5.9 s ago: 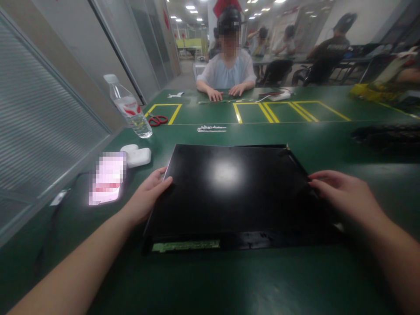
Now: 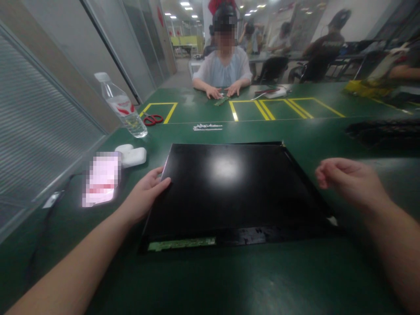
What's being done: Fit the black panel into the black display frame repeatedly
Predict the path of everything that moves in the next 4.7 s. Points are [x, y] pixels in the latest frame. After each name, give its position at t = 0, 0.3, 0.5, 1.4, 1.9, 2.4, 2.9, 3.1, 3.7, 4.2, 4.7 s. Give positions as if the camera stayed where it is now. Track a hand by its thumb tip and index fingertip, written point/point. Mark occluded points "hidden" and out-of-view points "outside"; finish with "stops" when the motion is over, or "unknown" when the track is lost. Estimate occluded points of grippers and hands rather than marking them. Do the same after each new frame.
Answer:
right hand: [319, 162]/[320, 171] [312, 163]/[309, 165] [304, 173]/[302, 168] [303, 174]/[307, 175] [313, 170]/[319, 168] [315, 172]/[320, 170] [312, 170]/[316, 169] [312, 170]/[317, 168] [304, 174]/[304, 170] [318, 162]/[314, 176] [309, 167]/[296, 169]

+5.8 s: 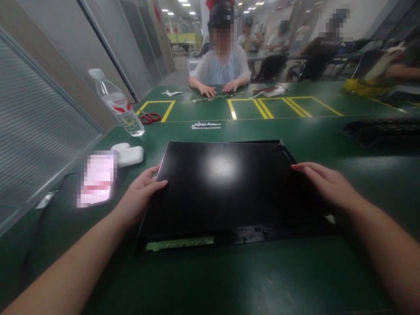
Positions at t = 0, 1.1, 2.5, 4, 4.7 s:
left hand: [171, 182]/[167, 167] [173, 189]/[170, 176] [173, 190]/[170, 176] [172, 190]/[168, 177] [177, 220]/[185, 189]
right hand: [301, 168]/[293, 170] [302, 178]/[293, 169] [301, 182]/[291, 174] [305, 184]/[291, 172] [305, 184]/[290, 173]

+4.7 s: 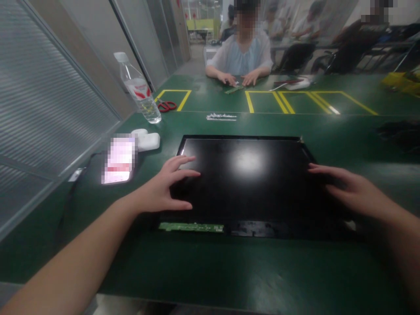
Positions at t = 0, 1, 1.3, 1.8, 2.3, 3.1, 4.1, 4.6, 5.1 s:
left hand: [189, 206]/[198, 177] [189, 215]/[204, 190] [190, 214]/[205, 192] [190, 214]/[205, 193] [186, 178]/[188, 166] [178, 170]/[173, 162] [177, 170]/[174, 163] [174, 164]/[180, 157] [184, 172]/[183, 154]
right hand: [325, 186]/[309, 173] [326, 186]/[307, 176] [326, 185]/[307, 176] [326, 186]/[308, 176] [325, 186]/[308, 175] [324, 184]/[311, 172] [325, 184]/[311, 171] [323, 180]/[318, 168] [324, 180]/[318, 169]

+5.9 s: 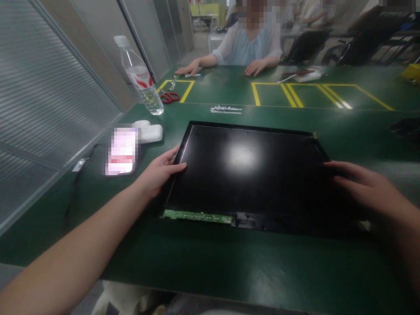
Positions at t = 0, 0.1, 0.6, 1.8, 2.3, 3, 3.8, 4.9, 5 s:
black display frame with green circuit board: [261, 221] [261, 222] [261, 221] [260, 222] [259, 221] [258, 219] [256, 219] [253, 221] [253, 221]
right hand: [333, 176]/[325, 167] [333, 177]/[325, 167] [333, 178]/[324, 168] [333, 177]/[324, 167] [334, 175]/[320, 168] [339, 171]/[345, 149] [332, 172]/[341, 147] [327, 169]/[329, 167] [329, 167]/[330, 167]

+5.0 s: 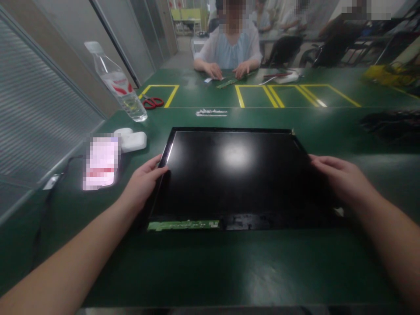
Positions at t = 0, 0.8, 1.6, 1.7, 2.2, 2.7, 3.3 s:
left hand: [170, 169]/[172, 154] [167, 169]/[168, 153] [170, 162]/[161, 150] [169, 161]/[160, 150] [169, 160]/[169, 149] [173, 164]/[174, 149] [176, 171]/[177, 154]
right hand: [309, 163]/[310, 162] [307, 167]/[306, 160] [303, 172]/[300, 159] [303, 172]/[299, 159] [302, 173]/[298, 159] [298, 180]/[294, 160] [295, 181]/[292, 160]

